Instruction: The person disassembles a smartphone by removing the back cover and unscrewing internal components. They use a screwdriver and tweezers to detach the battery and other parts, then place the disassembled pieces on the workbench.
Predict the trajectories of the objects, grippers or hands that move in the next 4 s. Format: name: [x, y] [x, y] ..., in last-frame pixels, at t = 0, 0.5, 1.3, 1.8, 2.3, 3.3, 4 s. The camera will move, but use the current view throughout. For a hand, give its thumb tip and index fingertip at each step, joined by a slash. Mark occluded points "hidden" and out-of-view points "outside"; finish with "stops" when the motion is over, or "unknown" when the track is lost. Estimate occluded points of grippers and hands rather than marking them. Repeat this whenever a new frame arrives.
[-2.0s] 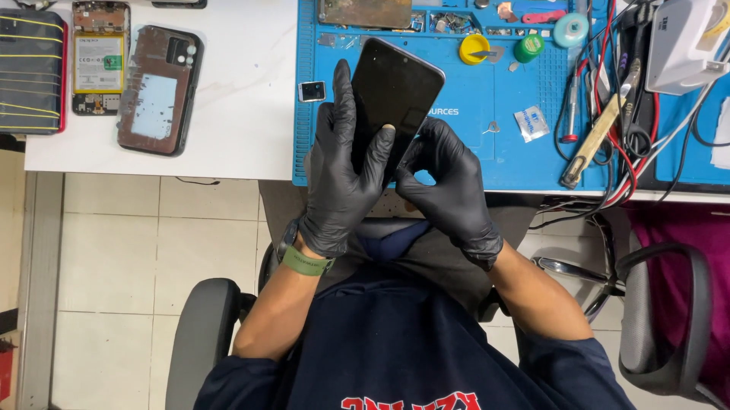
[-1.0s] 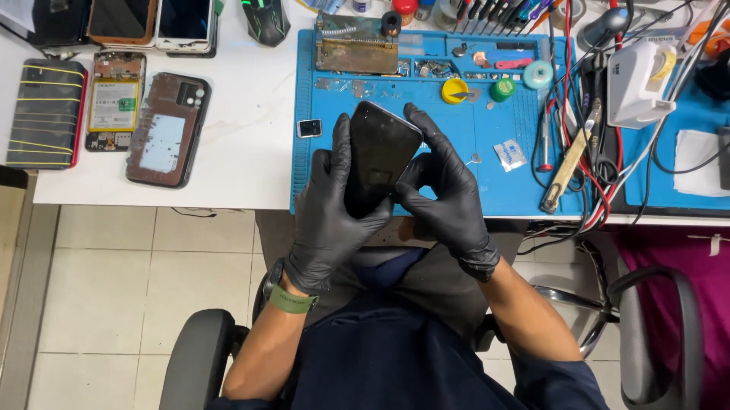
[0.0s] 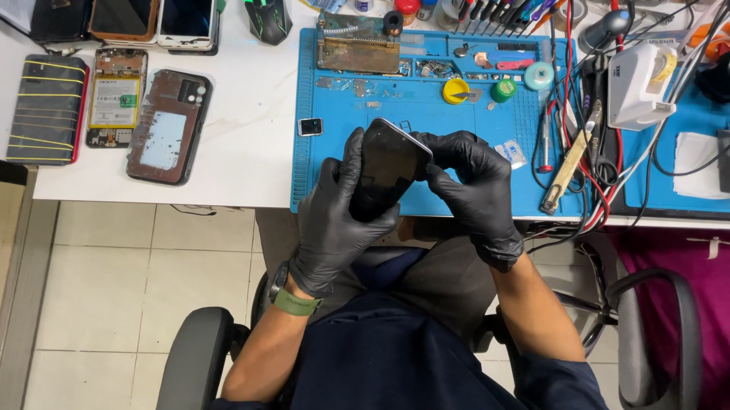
smartphone: [387, 169] [392, 176] [396, 192] [354, 169] [378, 191] [350, 216] [350, 218]
grey phone midframe: hidden hidden hidden [354, 169] [378, 191] [350, 216] [350, 218]
silver screwdriver with red cap: [544, 139] [544, 139] [544, 139] [544, 139] [544, 139] [544, 139] [409, 165]
left hand: [396, 207]/[357, 130] [395, 209]/[372, 135] [379, 224]/[407, 147] [321, 151]/[386, 142] [330, 163]/[383, 165] [339, 199]/[377, 182] [318, 185]/[371, 173]
right hand: [421, 160]/[419, 143] [432, 175]/[426, 161] [447, 205]/[446, 213] [432, 170]/[435, 138] [402, 184]/[424, 129] [516, 151]/[516, 135] [426, 172]/[426, 158]

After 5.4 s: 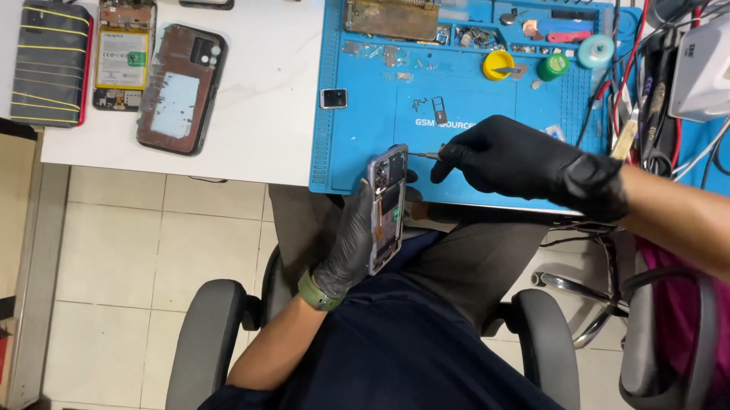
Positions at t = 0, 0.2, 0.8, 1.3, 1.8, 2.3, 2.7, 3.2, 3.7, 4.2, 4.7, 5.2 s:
smartphone: [387, 208] [384, 206] [379, 204] [373, 203] [374, 203] [375, 204] [377, 191] [405, 151] [372, 156] [398, 168] [386, 173] [388, 174]
grey phone midframe: [387, 208] [384, 206] [379, 204] [373, 203] [374, 203] [375, 204] [377, 191] [405, 151] [372, 156] [398, 168] [386, 173] [388, 174]
silver screwdriver with red cap: [439, 156] [432, 157] [440, 148] [426, 140] [426, 131] [430, 132] [460, 112] [476, 125] [538, 150] [553, 129] stops
left hand: [364, 179]/[399, 150] [364, 175]/[399, 155] [352, 170]/[391, 151] [339, 164]/[395, 153] [341, 163]/[391, 144] [341, 162]/[392, 146] [326, 140]/[403, 131] [383, 99]/[438, 115] [327, 107]/[400, 103] [355, 127]/[430, 126] [336, 144]/[398, 131] [328, 170]/[370, 152]
right hand: [440, 149]/[436, 185] [436, 199]/[426, 139] [439, 147]/[439, 118] [416, 152]/[415, 119] [424, 131]/[413, 109] [436, 133]/[421, 112] [477, 113]/[462, 101] [473, 124]/[473, 123] [540, 157]/[543, 141] [466, 194]/[496, 146] [393, 209]/[422, 168] [424, 164]/[459, 117]

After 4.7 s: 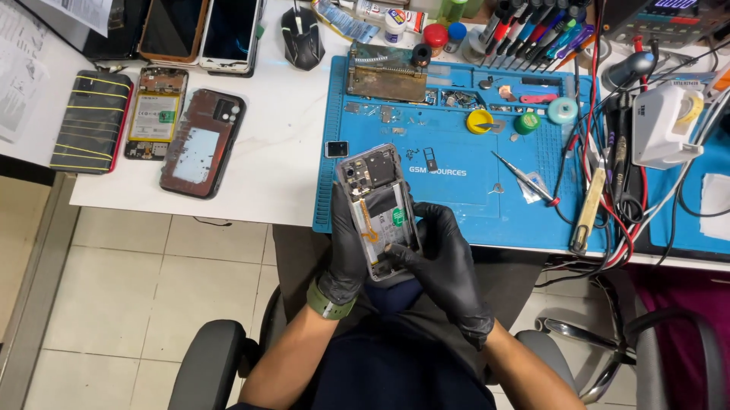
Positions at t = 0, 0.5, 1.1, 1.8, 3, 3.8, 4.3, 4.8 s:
smartphone: [380, 213] [383, 215] [390, 219] [386, 220] [417, 216] [379, 211] [384, 200] [367, 180]
grey phone midframe: [380, 213] [383, 215] [390, 219] [386, 220] [444, 211] [382, 195] [391, 185] [371, 175]
left hand: [335, 187]/[391, 176] [328, 211]/[367, 195] [331, 216]/[363, 194] [367, 216]/[386, 183] [427, 251]/[422, 173] [410, 230]/[412, 217] [409, 238]/[409, 186] [358, 197]/[359, 128]
right hand: [387, 246]/[413, 209] [412, 205]/[441, 164] [390, 188]/[405, 153] [379, 185]/[395, 158] [443, 192]/[427, 176] [442, 233]/[436, 226] [444, 199]/[425, 184] [372, 236]/[391, 170]

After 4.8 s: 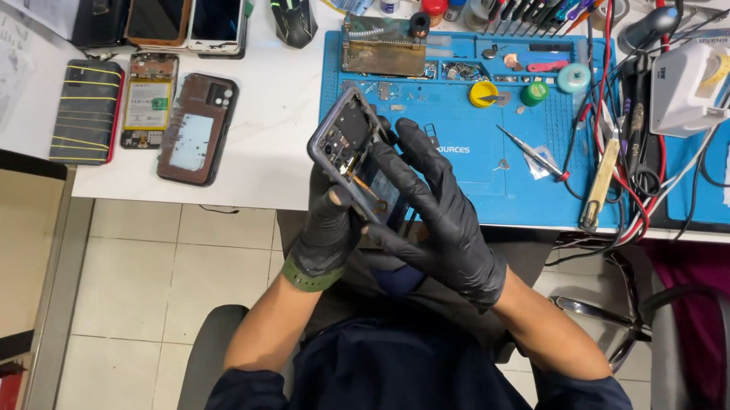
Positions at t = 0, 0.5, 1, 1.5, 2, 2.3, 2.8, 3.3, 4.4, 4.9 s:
smartphone: [359, 165] [361, 179] [362, 168] [407, 186] [412, 189] [417, 188] [423, 189] [423, 190] stops
grey phone midframe: [363, 159] [379, 162] [371, 161] [411, 180] [428, 180] [438, 181] [433, 179] stops
left hand: [350, 184]/[350, 111] [337, 188]/[362, 137] [327, 185]/[379, 129] [337, 223]/[335, 182] [384, 228]/[376, 127] [389, 234]/[413, 150] [408, 195]/[407, 177] [415, 195]/[413, 173] [384, 188]/[396, 187] [389, 182]/[401, 181]
right hand: [367, 223]/[382, 154] [391, 203]/[402, 152] [377, 230]/[394, 146] [422, 230]/[431, 161] [440, 223]/[453, 156] [439, 220]/[463, 150] [437, 215]/[459, 150] [437, 209]/[456, 151] [437, 214]/[458, 149] [436, 218]/[458, 147]

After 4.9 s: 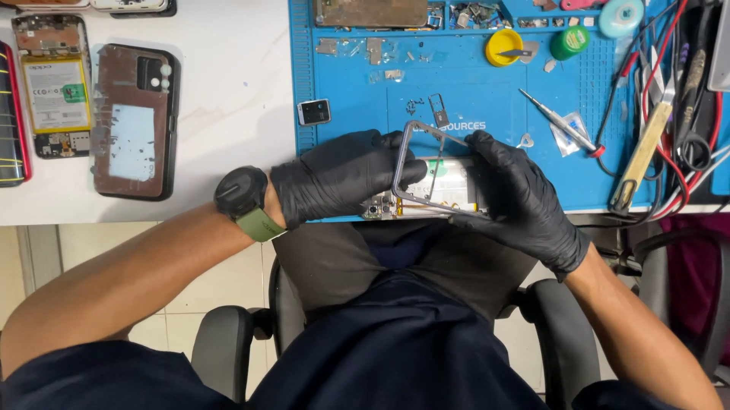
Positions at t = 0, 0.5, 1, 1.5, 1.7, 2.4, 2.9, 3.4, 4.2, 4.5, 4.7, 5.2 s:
curved metal tweezers: hidden hidden hidden hidden hidden hidden hidden hidden hidden hidden [517, 115] [418, 158]
left hand: [392, 180]/[408, 181] [377, 173]/[415, 183] [349, 158]/[358, 124] [387, 219]/[354, 152] [390, 223]/[356, 143] [377, 215]/[355, 159] [375, 216]/[357, 154] [378, 212]/[359, 155] [382, 220]/[363, 156] [383, 218]/[361, 156] [380, 215]/[357, 154] [381, 215]/[355, 152]
right hand: [450, 219]/[478, 135] [453, 219]/[479, 136] [456, 221]/[488, 133] [456, 221]/[485, 141] [452, 222]/[479, 142] [456, 234]/[480, 152] [461, 228]/[481, 148] [556, 136]/[573, 112] [644, 75]/[666, 87] [663, 77]/[660, 66] [514, 127]/[510, 115] [421, 166]/[410, 146]

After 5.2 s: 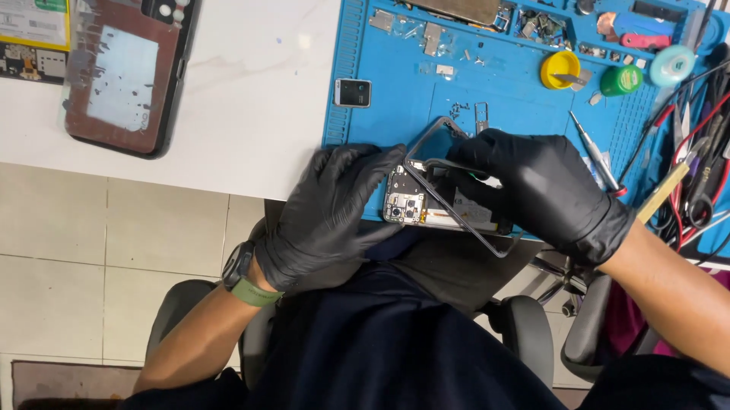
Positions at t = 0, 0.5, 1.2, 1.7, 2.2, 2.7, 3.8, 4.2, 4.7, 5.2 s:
curved metal tweezers: [459, 167] [451, 167] [441, 161] [449, 153] [441, 236] [441, 236] [439, 229] [458, 234] [432, 237] [431, 234]
left hand: [405, 219]/[399, 150] [406, 219]/[401, 150] [408, 217]/[400, 146] [422, 223]/[412, 148] [414, 227]/[413, 159] [409, 220]/[410, 170] [420, 216]/[404, 171] [419, 222]/[416, 139] [417, 228]/[418, 149] [420, 228]/[419, 152]
right hand: [460, 176]/[454, 153] [458, 176]/[447, 152] [452, 161]/[465, 164] [455, 159]/[461, 149] [441, 251]/[452, 233] [441, 239]/[449, 226] [444, 240]/[446, 225] [464, 244]/[471, 236] [448, 241]/[446, 224] [439, 240]/[440, 224]

